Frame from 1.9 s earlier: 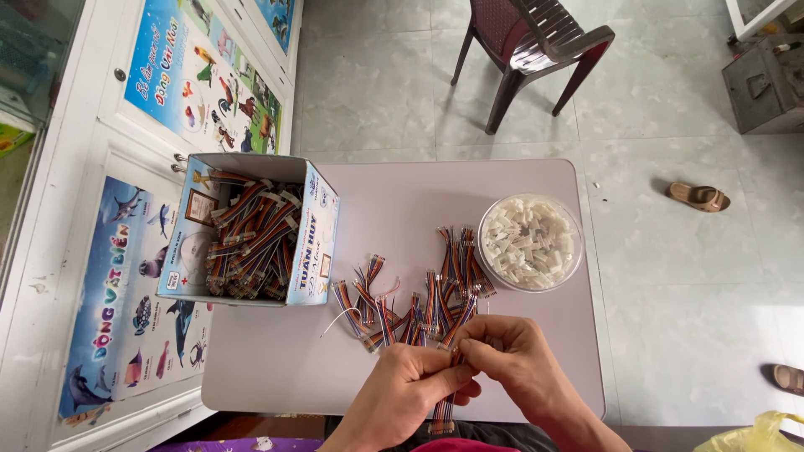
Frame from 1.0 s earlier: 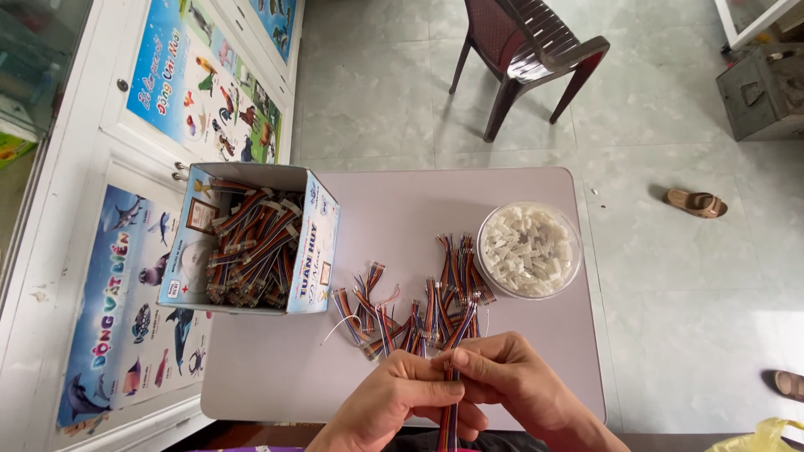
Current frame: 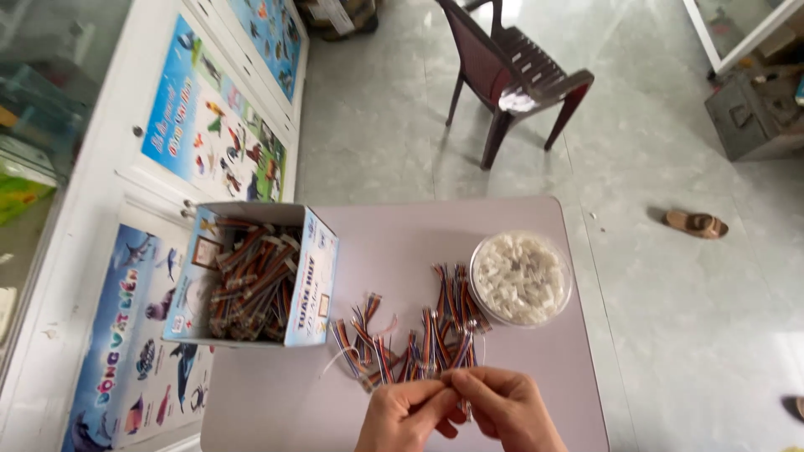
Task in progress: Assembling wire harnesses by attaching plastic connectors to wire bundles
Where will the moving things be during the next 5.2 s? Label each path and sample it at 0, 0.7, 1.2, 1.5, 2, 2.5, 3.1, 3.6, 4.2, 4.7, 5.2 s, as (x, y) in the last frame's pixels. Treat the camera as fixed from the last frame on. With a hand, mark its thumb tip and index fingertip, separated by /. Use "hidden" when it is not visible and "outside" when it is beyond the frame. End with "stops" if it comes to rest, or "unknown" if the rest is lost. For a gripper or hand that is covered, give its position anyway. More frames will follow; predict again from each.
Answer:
multicolored wire bundle: (442, 397) (437, 397) (440, 414) (441, 414) (436, 390) (439, 394) (441, 388) (438, 379) (429, 382) (409, 357) hidden
small white plastic connector: hidden hidden (465, 403) (465, 400) (458, 373) (457, 378) (455, 383) (452, 373) (440, 380) (417, 356) hidden
left hand: (457, 392)/(468, 412) (448, 402)/(450, 421) (446, 420)/(449, 441) (446, 420)/(443, 445) (445, 395)/(444, 418) (444, 395)/(441, 415) (445, 398)/(436, 418) (445, 389)/(445, 409) (429, 381)/(406, 401) (405, 370)/(405, 384) (405, 367)/(400, 368)
right hand: (457, 375)/(439, 379) (460, 390)/(439, 367) (462, 410)/(443, 397) (465, 409)/(447, 394) (460, 379)/(451, 369) (463, 383)/(449, 370) (461, 386)/(450, 378) (453, 376)/(450, 371) (440, 383)/(436, 376) (432, 372)/(428, 361) (486, 351)/(472, 351)

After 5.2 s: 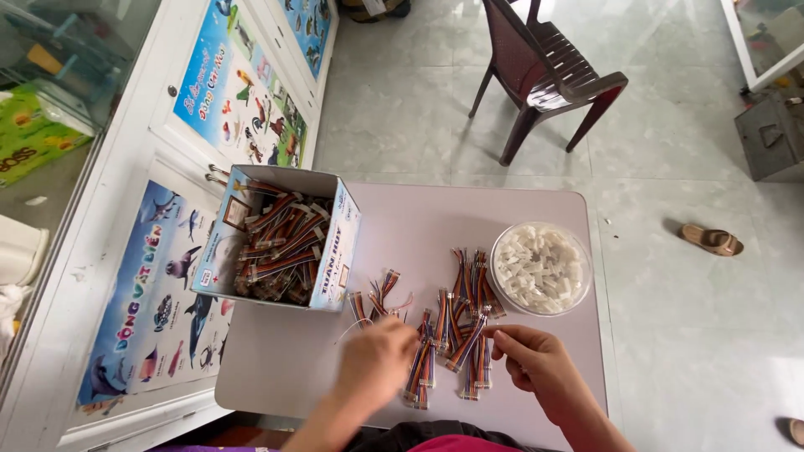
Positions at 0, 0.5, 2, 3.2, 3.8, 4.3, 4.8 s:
multicolored wire bundle: (467, 342) (467, 342) (451, 361) (462, 357) (464, 368) (466, 373) (465, 379)
small white plastic connector: hidden hidden hidden (486, 354) (475, 365) (481, 364) (481, 376)
left hand: (416, 343)/(411, 344) (450, 357)/(441, 366) (458, 341)/(473, 340) (468, 362)/(472, 375) (469, 373)/(473, 391) (477, 385)/(484, 394) (473, 388)/(468, 405)
right hand: (497, 335)/(482, 334) (476, 368)/(465, 381) (474, 370)/(461, 377) (493, 357)/(477, 349) (480, 365)/(460, 351) (483, 369)/(468, 364) (485, 375)/(469, 366)

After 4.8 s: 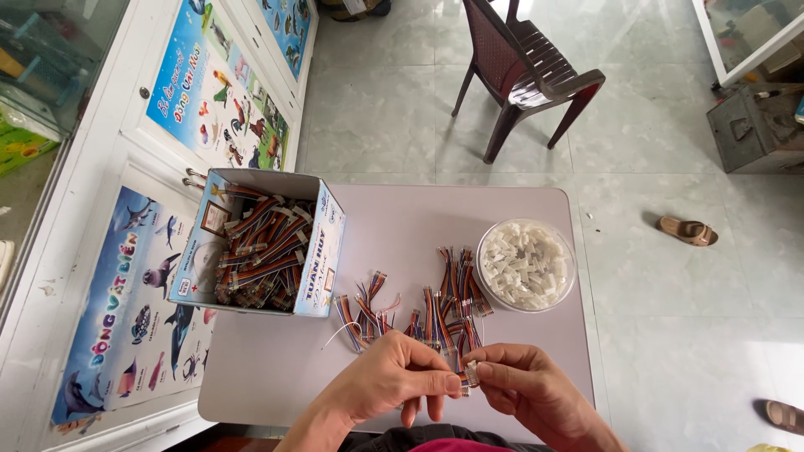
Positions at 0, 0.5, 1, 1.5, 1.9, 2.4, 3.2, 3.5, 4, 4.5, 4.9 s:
multicolored wire bundle: (456, 375) (455, 372) (453, 367) (453, 378) (448, 374) (443, 358) (390, 295) (253, 244) hidden hidden hidden
multicolored wire bundle: hidden hidden hidden hidden hidden hidden (459, 364) (459, 364) (458, 364) (468, 352) (451, 332)
small white plastic connector: (472, 372) (470, 370) (467, 365) (467, 378) (459, 376) (454, 357) (401, 292) (259, 223) hidden hidden hidden
left hand: (464, 385)/(460, 401) (461, 380)/(457, 396) (460, 374)/(448, 393) (457, 382)/(447, 401) (457, 374)/(451, 394) (450, 360)/(440, 389) (390, 311)/(399, 302) (269, 244)/(248, 214) (459, 384)/(438, 388) (461, 352)/(480, 360) (456, 341)/(454, 348)
right hand: (476, 371)/(460, 362) (475, 371)/(461, 361) (473, 365)/(462, 360) (471, 377)/(462, 374) (460, 374)/(455, 374) (455, 358)/(452, 359) (463, 322)/(459, 330) (447, 388)/(474, 372) (458, 382)/(475, 374) (476, 377)/(509, 386) (468, 360)/(462, 375)

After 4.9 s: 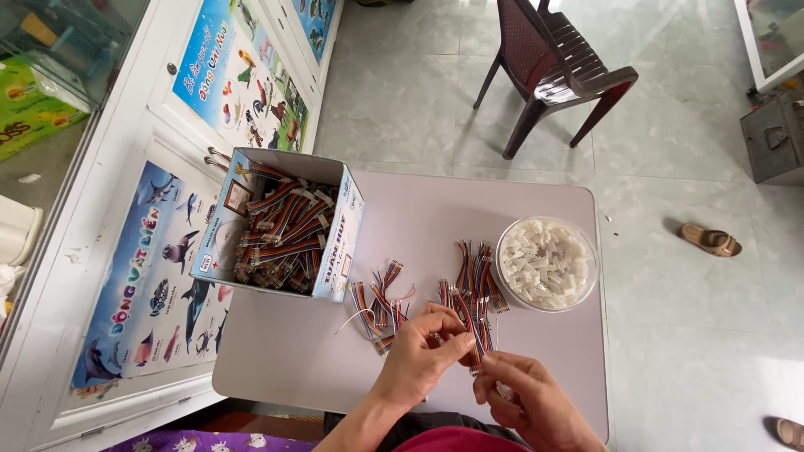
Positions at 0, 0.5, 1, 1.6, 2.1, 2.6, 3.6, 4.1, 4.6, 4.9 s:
multicolored wire bundle: (467, 329) (464, 334) (465, 357) (472, 396) (474, 340) (465, 341) (466, 352) (473, 345) (467, 336) (463, 339)
small white plastic connector: hidden hidden hidden hidden hidden hidden (480, 353) (486, 344) (484, 332) (479, 335)
left hand: (473, 338)/(470, 345) (480, 338)/(491, 339) (460, 326)/(476, 324) (502, 368)/(509, 378) (494, 342)/(492, 367) (475, 347)/(478, 362) (473, 357)/(479, 373) (482, 353)/(483, 370) (475, 345)/(474, 362) (469, 346)/(466, 361)
right hand: (482, 358)/(475, 373) (472, 372)/(457, 384) (468, 394)/(452, 404) (493, 353)/(470, 347) (494, 327)/(483, 341) (500, 350)/(489, 332) (483, 359)/(478, 358) (489, 349)/(466, 341) (491, 340)/(479, 327) (488, 342)/(476, 329)

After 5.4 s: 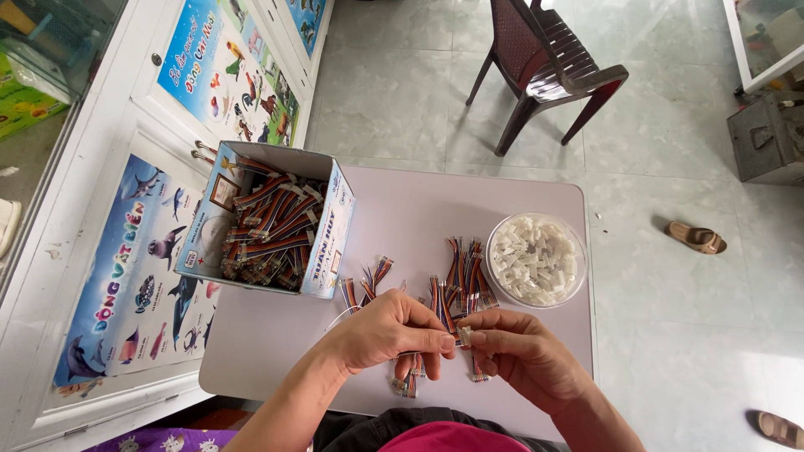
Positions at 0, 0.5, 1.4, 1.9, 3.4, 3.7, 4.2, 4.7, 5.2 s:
multicolored wire bundle: (450, 338) (449, 340) (442, 338) (434, 342) (442, 324) (442, 329) (288, 217) hidden hidden
small white plastic connector: (464, 336) (463, 340) (454, 335) (445, 343) (459, 327) (456, 329) (301, 204) hidden hidden
left hand: (456, 344)/(452, 359) (456, 352)/(445, 366) (449, 338)/(437, 363) (441, 347)/(440, 362) (437, 331)/(430, 331) (441, 338)/(439, 334) (289, 218)/(289, 216) (449, 321)/(431, 317) (440, 316)/(424, 316)
right hand: (475, 340)/(462, 325) (474, 345)/(460, 330) (452, 337)/(449, 334) (444, 347)/(440, 343) (462, 330)/(457, 323) (460, 333)/(455, 326) (499, 313)/(485, 320) (474, 354)/(497, 355) (437, 338)/(446, 334)

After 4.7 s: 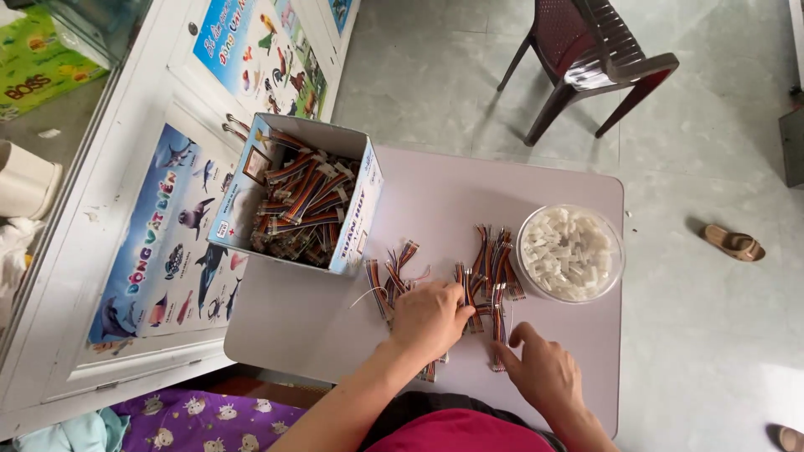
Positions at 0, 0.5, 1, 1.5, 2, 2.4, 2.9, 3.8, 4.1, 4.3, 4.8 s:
multicolored wire bundle: (470, 305) (461, 301) (459, 289) (451, 308) (469, 309) (456, 308) (449, 324) (415, 314) (407, 323) (403, 326) (402, 329)
small white plastic connector: hidden hidden hidden hidden hidden (485, 306) (470, 326) hidden hidden hidden (446, 331)
left hand: (472, 311)/(454, 305) (461, 305)/(445, 303) (477, 290)/(481, 291) (455, 279)/(468, 274) (492, 314)/(493, 330) (469, 316)/(476, 328) (461, 338)/(470, 341) (421, 314)/(428, 325) (417, 320)/(424, 333) (413, 321)/(419, 340) (422, 335)/(427, 353)
right hand: (494, 345)/(517, 348) (458, 326)/(467, 323) (466, 318)/(469, 333) (467, 330)/(454, 331) (488, 291)/(473, 308) (497, 321)/(484, 298) (486, 333)/(463, 311) (442, 322)/(458, 305) (453, 310)/(462, 313) (456, 309)/(460, 306) (430, 322)/(425, 339)

